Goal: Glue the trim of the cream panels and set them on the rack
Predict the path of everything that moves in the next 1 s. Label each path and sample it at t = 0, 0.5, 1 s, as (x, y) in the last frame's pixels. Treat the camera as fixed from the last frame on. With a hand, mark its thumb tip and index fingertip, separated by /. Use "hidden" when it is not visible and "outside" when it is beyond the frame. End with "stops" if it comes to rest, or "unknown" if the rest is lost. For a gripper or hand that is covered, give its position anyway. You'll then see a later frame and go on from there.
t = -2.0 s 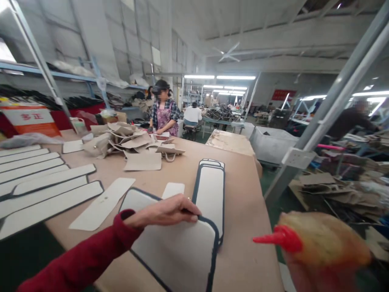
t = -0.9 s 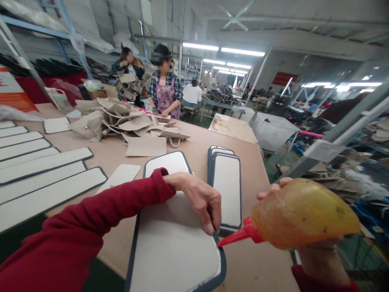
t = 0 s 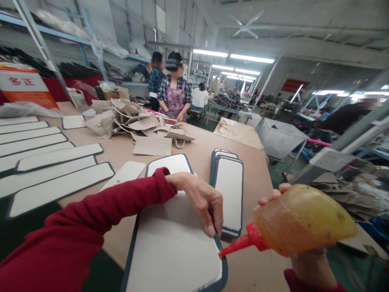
cream panel with dark trim: (173, 237) (170, 229) (171, 214)
yellow glue bottle with red nozzle: (298, 221) (304, 227) (301, 222)
left hand: (212, 244)/(215, 251) (206, 236)/(212, 234) (206, 203)/(205, 205)
right hand: (337, 242)/(287, 188) (339, 246)/(291, 193) (335, 234)/(307, 199)

